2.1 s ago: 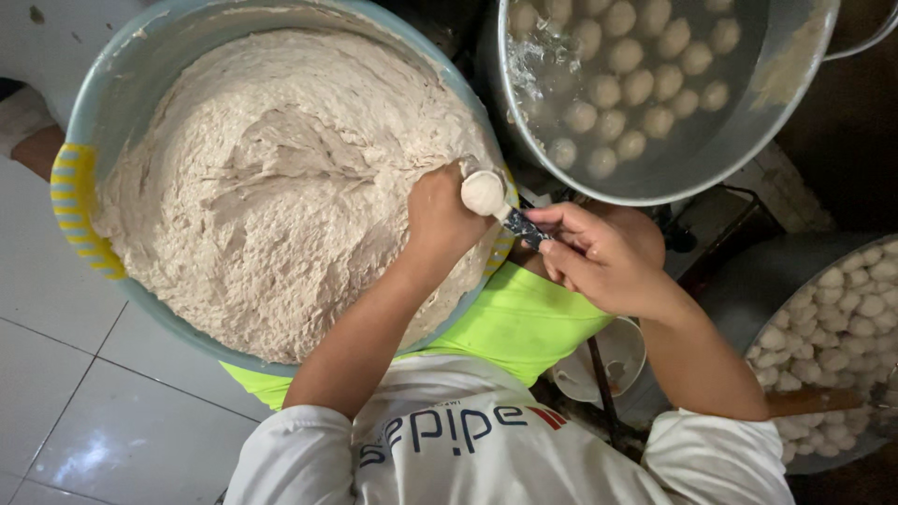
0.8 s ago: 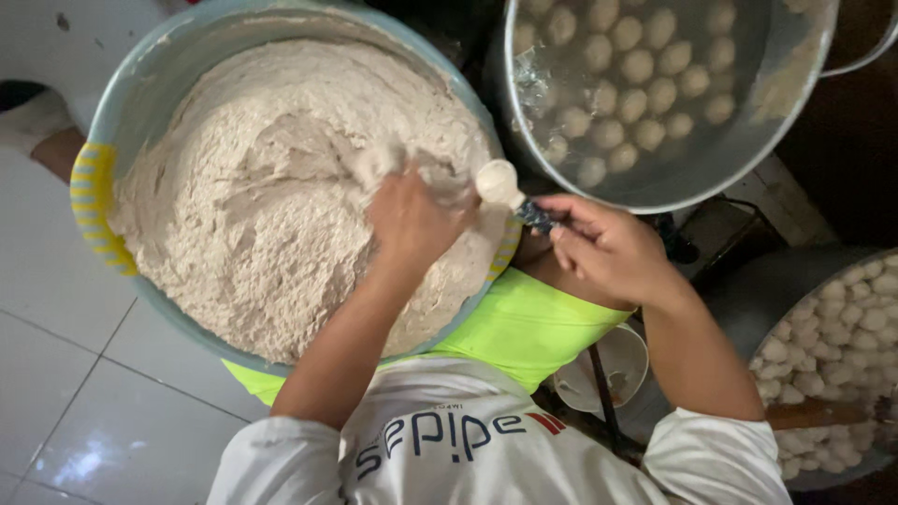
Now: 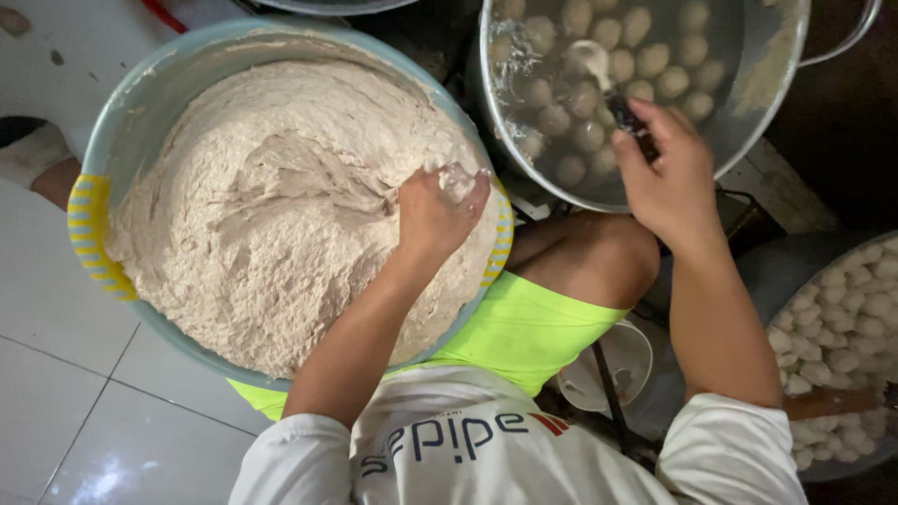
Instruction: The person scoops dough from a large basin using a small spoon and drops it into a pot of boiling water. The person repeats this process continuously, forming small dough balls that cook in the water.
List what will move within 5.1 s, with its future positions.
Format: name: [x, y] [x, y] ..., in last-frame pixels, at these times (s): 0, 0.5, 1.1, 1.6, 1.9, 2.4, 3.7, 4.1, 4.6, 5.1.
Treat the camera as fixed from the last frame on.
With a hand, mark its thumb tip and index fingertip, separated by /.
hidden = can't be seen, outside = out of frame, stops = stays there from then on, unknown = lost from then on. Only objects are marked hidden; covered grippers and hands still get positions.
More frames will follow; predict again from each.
small white spoon with black handle: [608, 87] [516, 203] [572, 143] [515, 214] [510, 217] [582, 152] [536, 204] [509, 229] [574, 115] [720, 244]
small dough ball: hidden [482, 189] [540, 132] hidden hidden hidden hidden hidden hidden hidden
small dough ball: hidden hidden hidden hidden hidden hidden [477, 216] [487, 212] [547, 94] hidden
left hand: [485, 173]/[465, 180] [494, 193]/[478, 180] [488, 188]/[466, 190] [494, 205]/[479, 195] [494, 215]/[463, 194] [490, 196]/[471, 197] [498, 205]/[478, 202] [493, 223]/[474, 206] [431, 203]/[415, 222] [420, 216]/[402, 206]
right hand: [616, 141]/[623, 111] [546, 238]/[536, 202] [598, 181]/[598, 146] [544, 247]/[531, 210] [548, 249]/[528, 220] [600, 198]/[593, 165] [576, 236]/[560, 200] [542, 258]/[524, 228] [587, 145]/[586, 106] [705, 245]/[715, 229]

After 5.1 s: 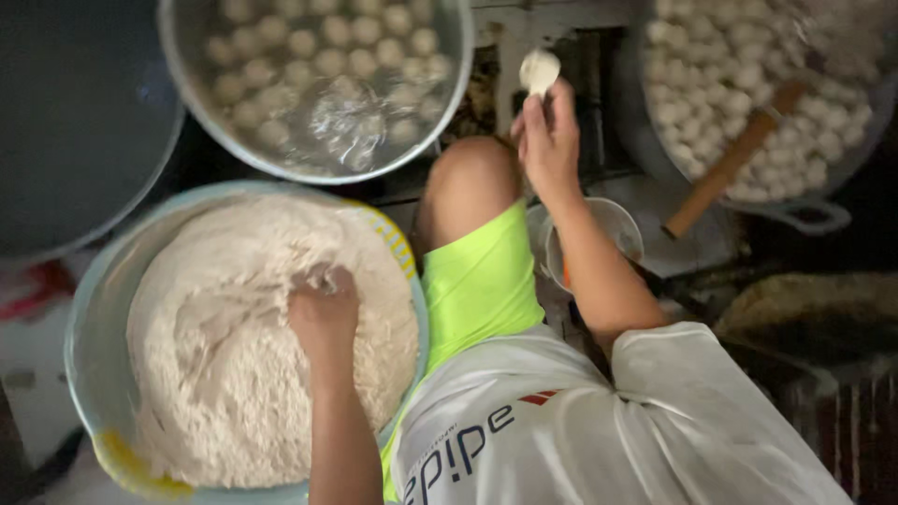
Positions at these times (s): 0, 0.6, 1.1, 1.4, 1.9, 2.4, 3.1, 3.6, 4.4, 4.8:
small white spoon with black handle: [536, 90] hidden hidden hidden hidden hidden [414, 88] [359, 86] [363, 87] [382, 121]
left hand: [336, 268]/[321, 273] [329, 277]/[310, 272] [320, 284]/[304, 277] [320, 290]/[300, 282] [339, 301]/[295, 287] [318, 249]/[313, 259] [214, 269]/[200, 308] [261, 263]/[241, 290] [291, 253]/[257, 270] [354, 222]/[310, 227]
right hand: [525, 100]/[523, 83] [583, 206]/[588, 180] [531, 229]/[534, 228] [536, 234]/[541, 235] [536, 234]/[546, 237] [539, 226]/[552, 225] [420, 86]/[412, 98] [353, 81]/[379, 103] [361, 92]/[377, 92] [407, 118]/[390, 106]

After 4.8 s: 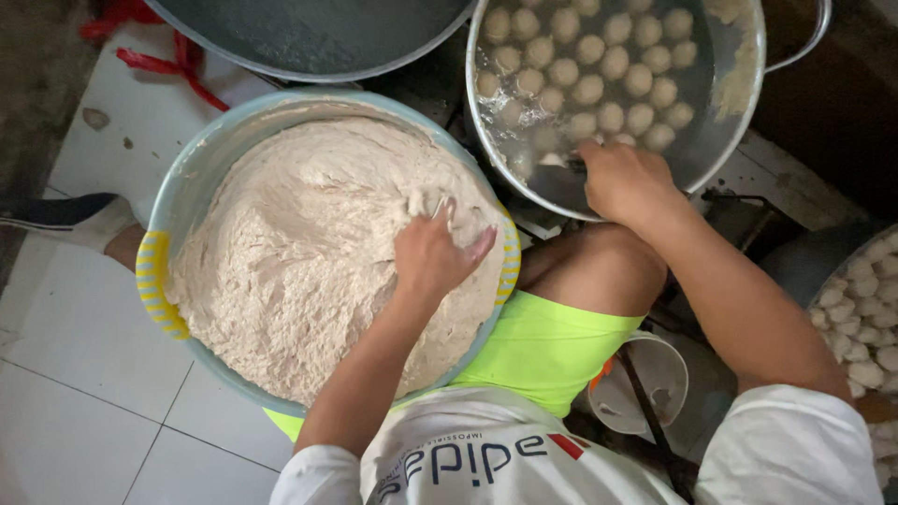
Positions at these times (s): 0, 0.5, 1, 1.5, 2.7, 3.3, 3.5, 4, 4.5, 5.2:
small white spoon with black handle: [570, 161] [559, 182] [505, 232] [578, 141] [554, 128] [534, 200] [513, 222] [560, 153] [515, 222] [554, 128]
small dough ball: hidden hidden hidden hidden hidden [475, 220] [482, 214] [534, 141] hidden hidden
left hand: [488, 228]/[445, 200] [488, 203]/[466, 210] [492, 227]/[474, 211] [490, 208]/[470, 219] [492, 226]/[448, 207] [493, 208]/[470, 210] [497, 217]/[477, 208] [496, 213]/[462, 213] [500, 220]/[477, 215] [491, 224]/[464, 197]
right hand: [595, 176]/[586, 154] [585, 209]/[578, 192] [540, 255]/[524, 226] [598, 183]/[598, 157] [580, 157]/[577, 126] [566, 223]/[557, 202] [548, 249]/[536, 219] [586, 187]/[583, 155] [554, 255]/[540, 221] [583, 164]/[579, 130]

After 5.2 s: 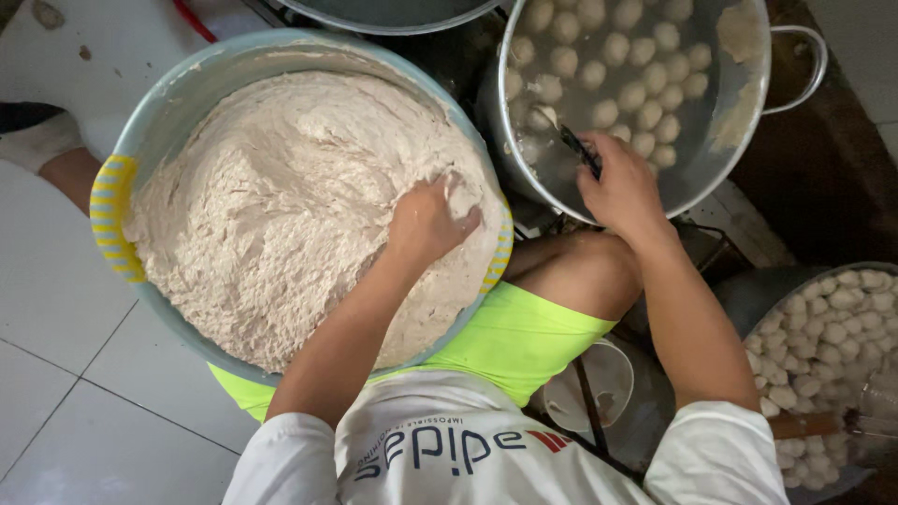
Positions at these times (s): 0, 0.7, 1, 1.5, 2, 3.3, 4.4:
small white spoon with black handle: [560, 129] [528, 193] [514, 206] [585, 160] [520, 211] [530, 214] [569, 161]
small dough ball: hidden [482, 195] [494, 186] [551, 152] hidden hidden hidden
left hand: [484, 212]/[461, 181] [502, 191]/[479, 183] [499, 196]/[482, 184] [498, 193]/[478, 191] [509, 201]/[493, 193] [498, 222]/[469, 200] [504, 179]/[482, 175]
right hand: [581, 169]/[583, 136] [558, 224]/[550, 200] [543, 234]/[531, 212] [606, 188]/[606, 155] [545, 244]/[534, 210] [557, 245]/[544, 213] [584, 194]/[584, 177]

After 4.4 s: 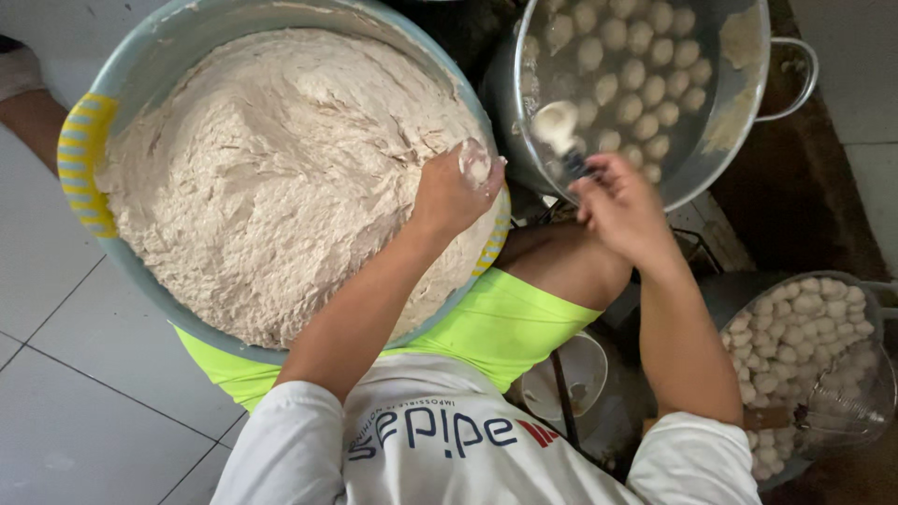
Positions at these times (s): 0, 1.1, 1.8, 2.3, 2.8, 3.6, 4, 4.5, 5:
small white spoon with black handle: [568, 150] [565, 161] [563, 157] [546, 179] [523, 189] [597, 113] [526, 183] [567, 154] [520, 193]
small dough ball: hidden hidden hidden [486, 183] [505, 166] hidden hidden hidden hidden
small dough ball: hidden hidden hidden hidden hidden hidden [490, 177] [555, 131] hidden
left hand: [505, 162]/[483, 156] [502, 165]/[480, 164] [506, 184]/[469, 175] [506, 172]/[486, 170] [484, 188]/[447, 164] [499, 171]/[473, 164] [507, 179]/[487, 167] [499, 181]/[467, 177] [500, 187]/[481, 178]
right hand: [581, 184]/[581, 168] [577, 191]/[574, 159] [574, 198]/[574, 157] [564, 212]/[560, 177] [548, 220]/[536, 190] [605, 149]/[617, 124] [549, 220]/[546, 186] [581, 193]/[578, 159] [545, 229]/[542, 192]

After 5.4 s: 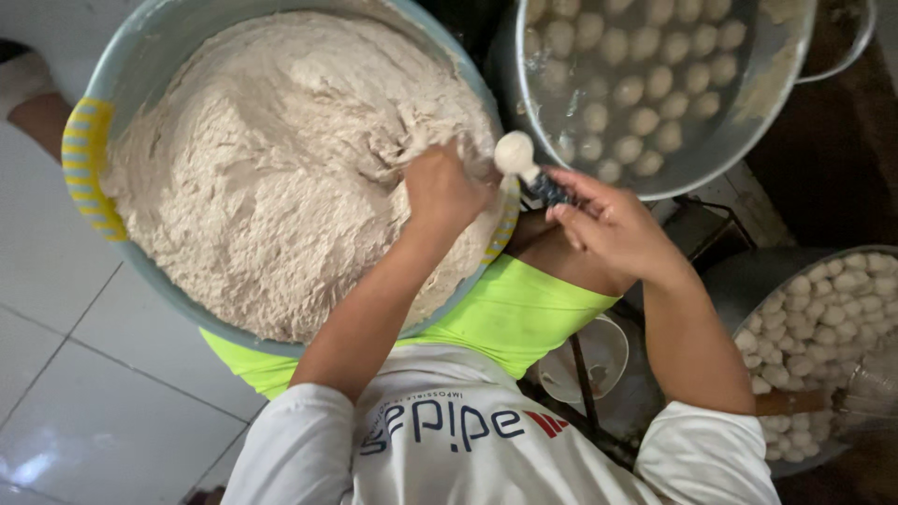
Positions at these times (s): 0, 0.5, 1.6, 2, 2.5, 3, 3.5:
small white spoon with black handle: [532, 174] [572, 144] [695, 137] [773, 392] [757, 435] [743, 454] [720, 479]
wire skimmer with wooden handle: [818, 401] [818, 401] [818, 401] [801, 418] [785, 469] [749, 457] [744, 471]
left hand: [498, 175]/[467, 157] [501, 169]/[480, 165] [480, 188]/[460, 175] [453, 183]/[454, 151] [443, 183]/[444, 139] stops
right hand: [562, 209]/[549, 170] [582, 181]/[581, 144] [680, 168]/[702, 149] [769, 385]/[792, 414] [712, 412]/[763, 459] [719, 407]/[719, 404] [694, 429]/[708, 433]

